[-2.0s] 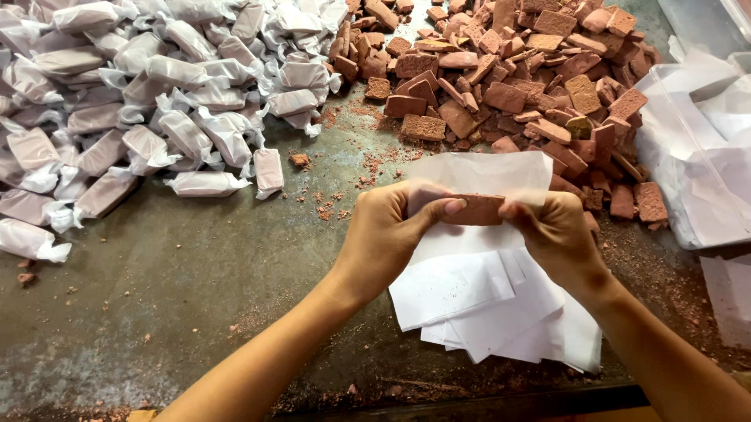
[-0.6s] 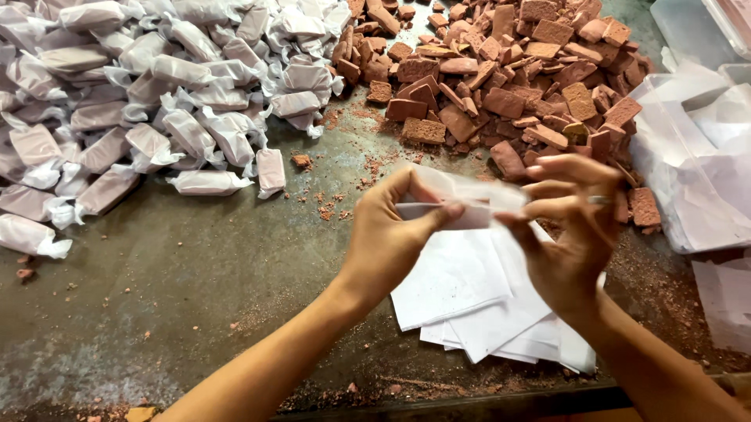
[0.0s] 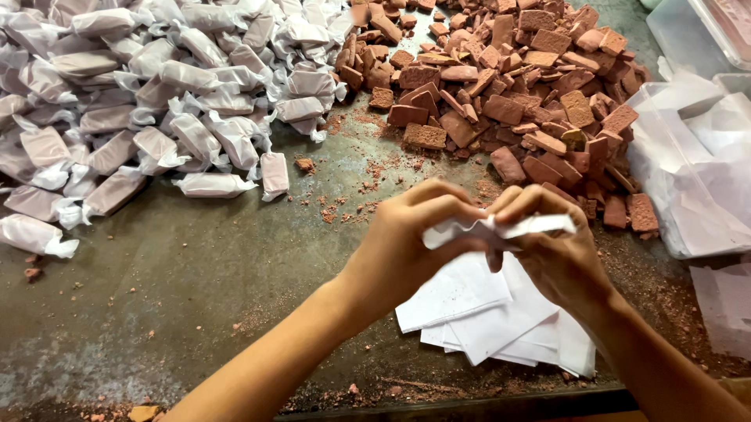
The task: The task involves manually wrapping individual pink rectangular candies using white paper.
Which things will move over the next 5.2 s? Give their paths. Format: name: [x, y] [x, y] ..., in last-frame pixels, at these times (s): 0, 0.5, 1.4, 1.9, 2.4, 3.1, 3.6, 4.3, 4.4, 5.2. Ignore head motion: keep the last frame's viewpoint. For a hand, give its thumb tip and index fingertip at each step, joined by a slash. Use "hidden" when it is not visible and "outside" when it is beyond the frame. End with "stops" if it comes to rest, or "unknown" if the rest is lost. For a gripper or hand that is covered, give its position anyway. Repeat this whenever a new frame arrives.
pink rectangular candy: [493, 233] [495, 215] hidden hidden hidden hidden hidden hidden hidden hidden
pink rectangular candy: [507, 165] [507, 165] [504, 166] [528, 183] hidden hidden hidden [519, 174] [521, 172] [454, 222]
white wrapping paper sheet: hidden hidden [453, 256] [450, 261] [463, 251] [456, 249] [454, 245] [417, 178] [420, 181] [457, 208]
left hand: [486, 246]/[483, 221] [473, 246]/[476, 204] [424, 239]/[413, 232] [426, 245]/[418, 229] [431, 223]/[439, 207] [444, 216]/[448, 187] [439, 217]/[438, 219] [391, 172]/[408, 165] [392, 171]/[412, 163] [465, 205]/[464, 202]
right hand: [517, 240]/[503, 225] [520, 197]/[518, 204] [513, 180]/[523, 170] [536, 177]/[537, 164] [478, 228]/[485, 222] [483, 217]/[490, 222] [471, 228]/[478, 199] [521, 181]/[540, 134] [518, 186]/[543, 144] [479, 222]/[484, 205]

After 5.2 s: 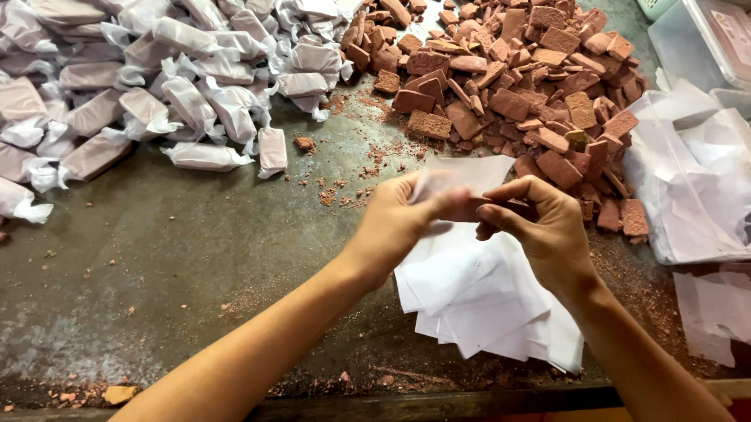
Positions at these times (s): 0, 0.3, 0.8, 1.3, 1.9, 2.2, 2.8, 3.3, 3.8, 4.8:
pink rectangular candy: [466, 209] [471, 208] [470, 212] [465, 211] [478, 200] [478, 207] [478, 195] [485, 219] [474, 227] [498, 215]
white wrapping paper sheet: [461, 197] [454, 210] [475, 221] [472, 192] [476, 200] [481, 203] [500, 193] [494, 214] [479, 226] [503, 212]
left hand: [473, 194]/[470, 191] [465, 180]/[475, 184] [485, 221]/[483, 191] [461, 194]/[463, 187] [477, 213]/[475, 199] [477, 216]/[474, 184] [480, 197]/[455, 204] [486, 218]/[480, 188] [456, 206]/[457, 135] [481, 231]/[474, 220]
right hand: [482, 213]/[487, 197] [493, 209]/[494, 195] [507, 211]/[507, 202] [484, 211]/[501, 166] [494, 208]/[486, 194] [492, 212]/[487, 199] [537, 204]/[536, 164] [500, 222]/[530, 141] [509, 240]/[488, 156] [512, 221]/[500, 208]

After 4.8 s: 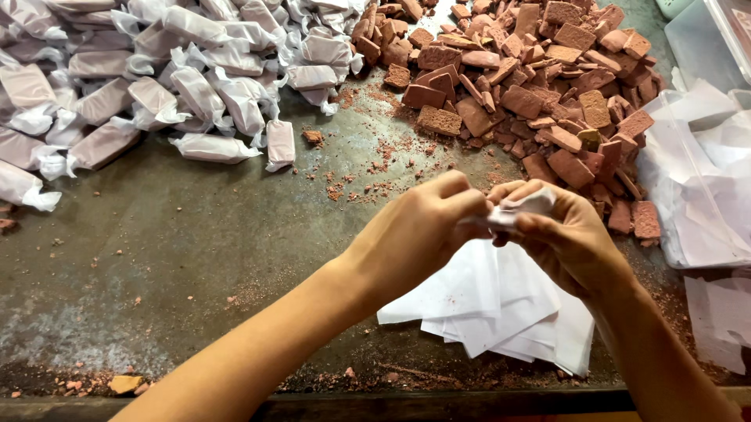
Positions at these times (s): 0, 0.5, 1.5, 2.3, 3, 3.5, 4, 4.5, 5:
pink rectangular candy: [570, 169] [570, 169] [555, 166] [522, 180] [546, 165] [593, 173] [497, 199] [500, 203] [492, 200]
white wrapping paper sheet: hidden hidden [446, 223] [504, 176] [497, 166] [515, 168] [491, 194] [492, 187] [495, 188]
white wrapping paper sheet: hidden hidden hidden [414, 216] [421, 195] [390, 187] stops
left hand: [489, 231]/[482, 220] [492, 210]/[475, 229] [422, 208]/[412, 197] [447, 176]/[438, 137] [381, 197]/[386, 172] [468, 175]/[478, 164] [492, 209]/[495, 196] [483, 198]/[484, 181] [480, 192]/[479, 181]
right hand: [521, 222]/[509, 208] [549, 194]/[544, 200] [568, 165]/[575, 158] [547, 180]/[543, 171] [570, 161]/[571, 160] [612, 170]/[586, 189] [517, 208]/[521, 184] [534, 188]/[536, 182] [522, 209]/[509, 194]

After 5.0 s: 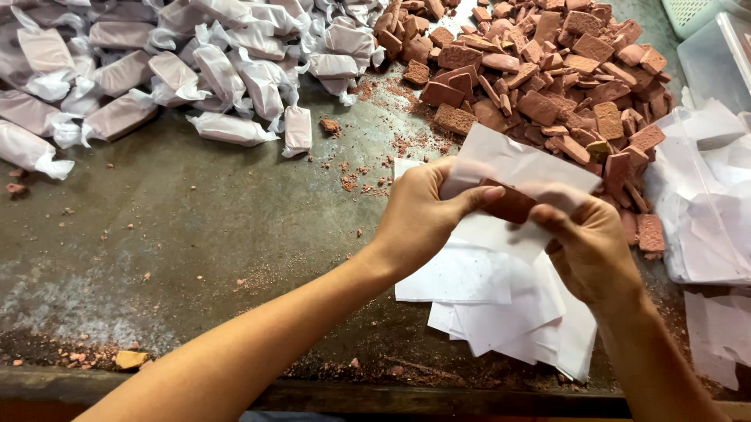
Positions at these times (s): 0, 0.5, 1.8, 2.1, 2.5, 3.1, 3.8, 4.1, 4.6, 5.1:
pink rectangular candy: [509, 203] [533, 201] [520, 205] [519, 218] [539, 211] [537, 207] [534, 218] [539, 221] hidden hidden
white wrapping paper sheet: [514, 191] [545, 204] [520, 199] [522, 214] [544, 210] [539, 206] [534, 218] [539, 221] hidden hidden
white wrapping paper sheet: [413, 176] [413, 176] [413, 176] [413, 176] [413, 176] [413, 176] [413, 176] [413, 176] [413, 176] [475, 173]
left hand: [501, 193]/[499, 182] [506, 227]/[543, 127] [515, 219]/[500, 166] [512, 218]/[519, 202] [531, 222]/[522, 209] [515, 222]/[529, 193] [519, 234]/[504, 229] [507, 207]/[485, 222] [448, 103]/[405, 61] [442, 170]/[420, 124]
right hand: [538, 214]/[525, 198] [561, 203]/[547, 187] [534, 216]/[557, 138] [537, 229]/[533, 217] [536, 235]/[546, 211] [572, 204]/[561, 192] [553, 193]/[559, 201] [593, 208]/[591, 218] [623, 154]/[628, 146] [582, 166]/[594, 144]

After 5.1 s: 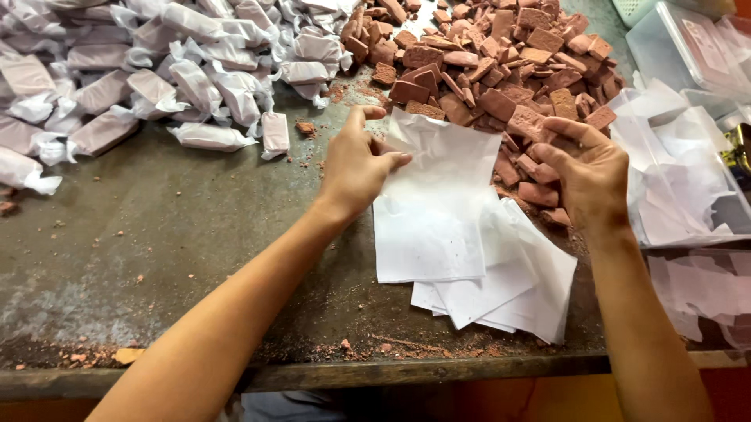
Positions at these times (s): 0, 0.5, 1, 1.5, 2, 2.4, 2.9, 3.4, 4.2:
pink rectangular candy: [530, 124] [474, 165] [473, 174] [483, 178] [458, 166] [480, 201] [490, 170] [504, 204] hidden
white wrapping paper sheet: [440, 158] [480, 158] [482, 171] [486, 179] [473, 157] [482, 196] [492, 171] [504, 208] hidden
left hand: [413, 160]/[389, 119] [474, 175]/[475, 165] [464, 169]/[459, 145] [443, 139]/[434, 165] [458, 163]/[435, 166] [479, 198]/[485, 185] [463, 190]/[485, 157] [487, 234]/[493, 230] [404, 168]/[422, 134]
right hand: [538, 146]/[548, 126] [497, 168]/[490, 172] [507, 175]/[495, 170] [505, 188]/[496, 166] [553, 147]/[534, 158] [499, 204]/[496, 195] [526, 163]/[527, 172] [502, 191]/[505, 187] [543, 172]/[550, 146]

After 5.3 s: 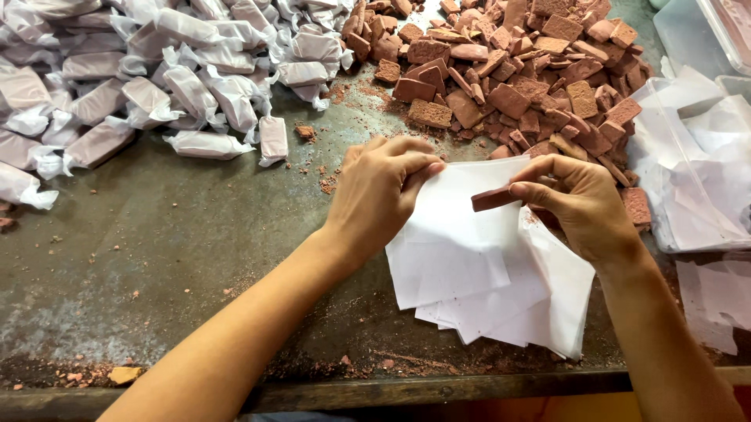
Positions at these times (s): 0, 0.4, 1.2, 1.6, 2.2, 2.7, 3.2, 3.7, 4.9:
pink rectangular candy: [496, 198] [497, 194] [493, 190] [482, 195] [478, 191] [481, 198] [489, 194] [475, 178] [504, 194]
white wrapping paper sheet: [460, 206] [466, 198] [462, 191] [476, 195] [480, 184] [486, 197] [489, 194] [496, 177] [505, 190]
left hand: [440, 169]/[442, 169] [443, 174]/[434, 177] [437, 163]/[445, 154] [477, 194]/[458, 139] [469, 193]/[466, 135] [471, 197]/[470, 132] [482, 204]/[471, 136] [479, 185]/[442, 188] [486, 211]/[497, 168]
right hand: [513, 190]/[517, 186] [517, 188]/[523, 179] [516, 187]/[518, 178] [502, 191]/[513, 178] [499, 201]/[477, 187] [492, 208]/[482, 194] [506, 200]/[493, 193] [557, 205]/[506, 154] [538, 191]/[523, 188]

